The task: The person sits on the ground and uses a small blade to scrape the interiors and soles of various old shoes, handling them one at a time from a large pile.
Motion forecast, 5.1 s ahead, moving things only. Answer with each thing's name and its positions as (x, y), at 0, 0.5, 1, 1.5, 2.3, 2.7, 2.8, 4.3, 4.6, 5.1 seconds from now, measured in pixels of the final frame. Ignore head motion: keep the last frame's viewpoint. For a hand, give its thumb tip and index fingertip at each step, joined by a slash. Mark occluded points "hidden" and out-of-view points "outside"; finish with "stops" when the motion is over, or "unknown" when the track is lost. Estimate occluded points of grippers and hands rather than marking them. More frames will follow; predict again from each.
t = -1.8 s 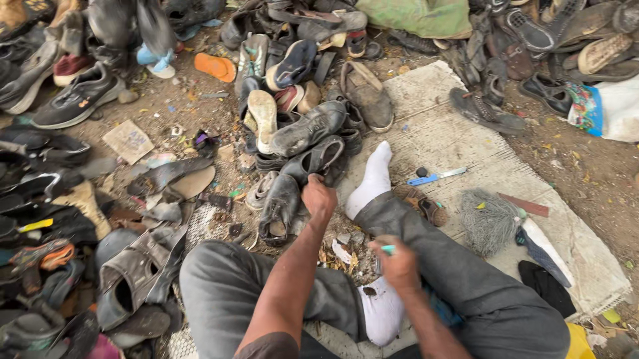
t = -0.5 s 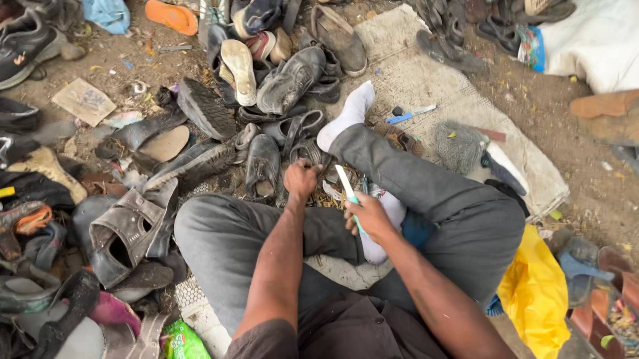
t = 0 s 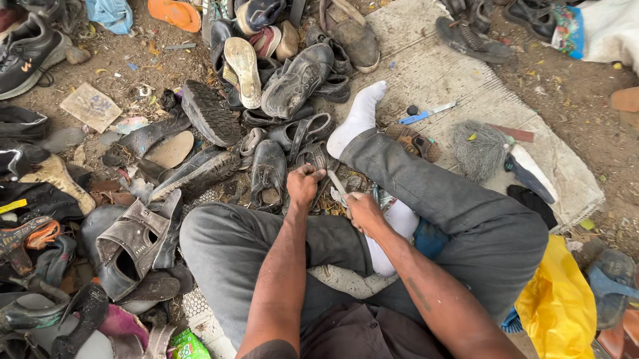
knife with teal handle: (339, 187) (335, 182) (336, 189) (338, 196) (327, 208) (344, 203) (353, 207) (380, 212) (373, 222) (368, 195)
worn gray-brown shoe with ridged sole: (315, 165) (313, 164) (316, 161) (317, 165) (318, 165) (319, 162) (317, 163) (331, 183) stops
left hand: (323, 171)/(317, 172) (324, 170)/(318, 170) (323, 169)/(317, 169) (322, 170)/(318, 171) (313, 161)/(314, 161) (317, 156)/(317, 143) (315, 159)/(317, 138) (332, 203)/(334, 184) (343, 190)/(334, 180) (344, 190)/(340, 184)
right hand: (347, 194)/(343, 201) (335, 183)/(337, 196) (334, 190)/(337, 201) (331, 202)/(335, 206) (325, 209)/(331, 212) (349, 215)/(351, 221) (357, 221)/(360, 230) (378, 229)/(380, 240) (376, 239)/(378, 247) (376, 210)/(372, 210)

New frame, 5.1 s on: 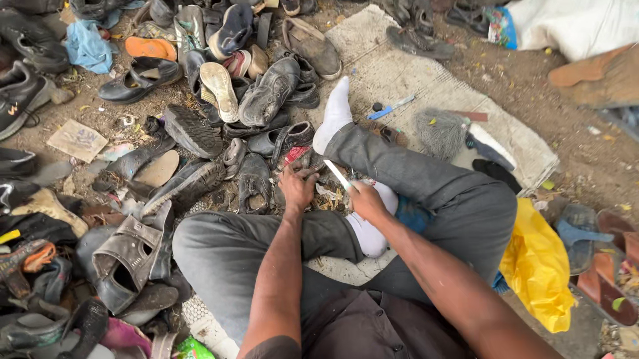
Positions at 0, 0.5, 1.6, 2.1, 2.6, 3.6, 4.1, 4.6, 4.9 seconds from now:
knife with teal handle: (340, 177) (324, 160) (329, 178) (313, 175) (320, 196) (309, 201) (318, 212) (312, 197) (325, 181)
worn gray-brown shoe with ridged sole: (303, 170) (305, 157) (302, 158) (290, 164) (280, 167) (262, 172) (272, 140) stops
left hand: (318, 176)/(314, 171) (316, 174)/(311, 167) (312, 176)/(312, 173) (305, 179)/(302, 174) (293, 174)/(293, 171) (273, 193)/(280, 195) (275, 199)/(282, 201) (155, 267)/(161, 267) (57, 355)/(47, 351)
right hand: (350, 190)/(347, 191) (327, 163)/(330, 167) (333, 191)/(337, 191) (320, 185)/(324, 186) (316, 204)/(319, 202) (319, 210)/(313, 198) (328, 222)/(320, 205) (327, 210)/(323, 199) (321, 191)/(324, 169)

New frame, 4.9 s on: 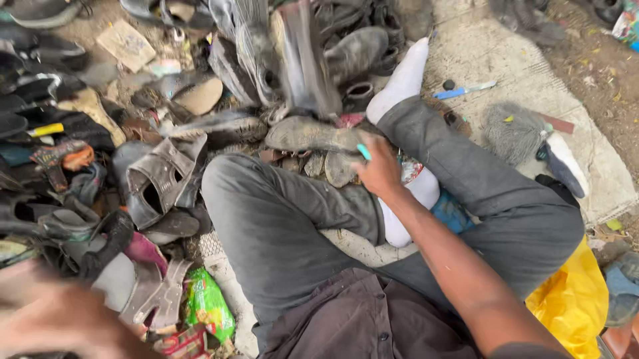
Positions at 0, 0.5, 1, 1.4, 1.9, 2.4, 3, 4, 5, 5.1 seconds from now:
knife with teal handle: (363, 152) (380, 148) (396, 144) (403, 138) (405, 151) (382, 124) (386, 160) (390, 132) (375, 112) (381, 116)
dusty black leather shoe: hidden (380, 163) (305, 15) (320, 27) stops
reddish-brown strapped sandal: hidden hidden (356, 148) (384, 155) (365, 124) (320, 139) (343, 152) stops
gray-brown cross-strap sandal: hidden hidden hidden hidden (318, 132) (351, 91) stops
dusty dark gray shoe: hidden hidden hidden hidden hidden hidden (382, 118) (357, 140) (228, 137) (245, 171)
left hand: (72, 242)/(63, 235) (346, 175)/(323, 133) (315, 80)/(282, 38) (372, 173)/(369, 148) (358, 139)/(350, 137) (368, 146)/(350, 136) (385, 129)/(374, 126) (361, 107)/(352, 108) outside/(110, 338) outside/(129, 338)
right hand: (355, 161)/(367, 139) (360, 176)/(364, 152) (396, 153)/(387, 160) (415, 139)/(399, 155) (405, 161)/(400, 174) (386, 145)/(382, 153) (391, 186)/(388, 187) (378, 143)/(380, 151) (363, 121)/(365, 118) (369, 120)/(372, 122)

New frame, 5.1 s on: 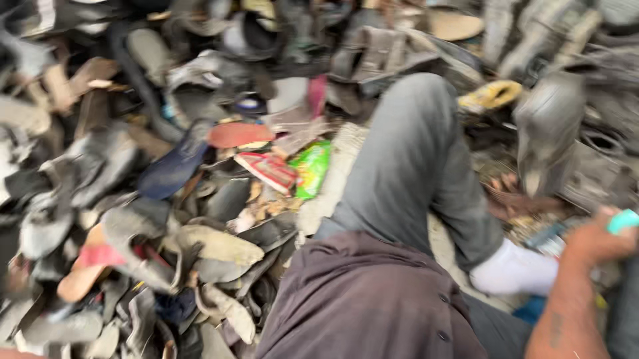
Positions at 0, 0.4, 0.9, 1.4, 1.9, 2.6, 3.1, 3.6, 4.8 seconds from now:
knife with teal handle: (624, 220) (583, 208) (618, 244) (635, 233) (638, 263) (604, 254) (620, 195) (602, 224) (544, 224)
dusty dark gray shoe: (547, 130) (547, 130) (626, 188) outside outside outside outside outside outside
left hand: (290, 194)/(299, 160) (406, 153)/(419, 123) (567, 174)/(565, 159) (573, 213)/(580, 194) (568, 202)/(598, 174) (597, 199)/(621, 181) (603, 196)/(614, 180) (608, 198)/(610, 181) (623, 190)/(615, 164)
right hand: (604, 210)/(605, 215) (558, 216)/(566, 221) (595, 246)/(598, 248) (609, 237)/(609, 242) (604, 269)/(605, 262) (585, 263)/(580, 263) (612, 213)/(615, 220) (589, 240)/(596, 239) (539, 232)/(543, 227)

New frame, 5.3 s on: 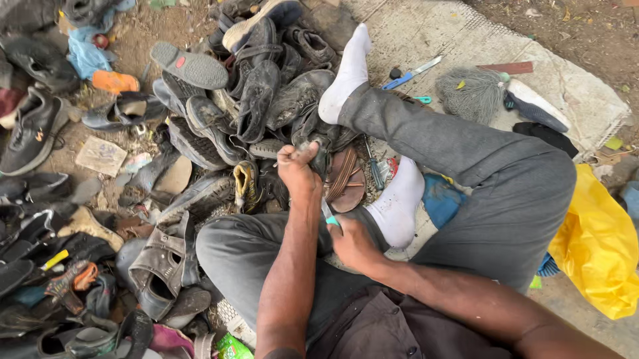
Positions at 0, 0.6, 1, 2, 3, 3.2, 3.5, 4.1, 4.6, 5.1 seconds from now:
knife with teal handle: (329, 213) (332, 202) (359, 205) (355, 206) (350, 155) (343, 156) (340, 151) (340, 175) (345, 169) (312, 107)
dusty dark gray shoe: (315, 145) (330, 160) (341, 151) (365, 152) (329, 144) (326, 145) (316, 144) (317, 145) (314, 150) (310, 157)
left hand: (311, 144)/(289, 145) (332, 188)/(325, 183) (363, 172)/(357, 169) (368, 141)/(365, 141) (346, 161)/(343, 151) (331, 148)/(323, 149) (325, 143)/(316, 145) (318, 148)/(314, 155) (307, 151)/(302, 161) (312, 170)/(308, 170)
right hand: (328, 223)/(329, 221) (333, 210)/(329, 213) (355, 216)/(354, 220) (345, 210)/(345, 210) (353, 165)/(352, 164) (345, 163)/(347, 160) (339, 157)/(343, 153) (343, 187)/(344, 182) (346, 183)/(348, 178) (321, 126)/(327, 121)

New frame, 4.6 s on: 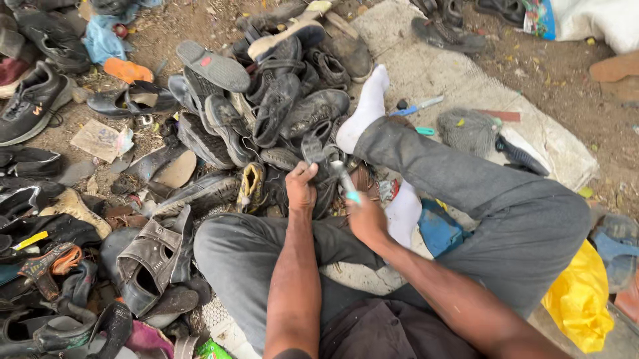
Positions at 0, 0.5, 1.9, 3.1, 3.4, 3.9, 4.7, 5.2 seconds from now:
knife with teal handle: (348, 186) (325, 125) (374, 190) (355, 211) (353, 230) (356, 232) (377, 241) (367, 242)
dusty dark gray shoe: (321, 165) (317, 171) (333, 177) (325, 171) (328, 170) (332, 177) (350, 180) (352, 183)
left hand: (315, 165)/(309, 174) (317, 184)/(313, 183) (343, 190)/(324, 187) (324, 179)/(318, 180) (324, 176)/(318, 177) (339, 220)/(332, 202) (362, 185)/(360, 187) (346, 179)/(350, 182)
right hand: (348, 200)/(349, 196) (331, 144)/(337, 140) (378, 206)/(380, 208) (357, 217)/(358, 218) (355, 236)/(354, 230) (357, 235)/(357, 234) (380, 248)/(382, 247) (366, 253)/(368, 257)

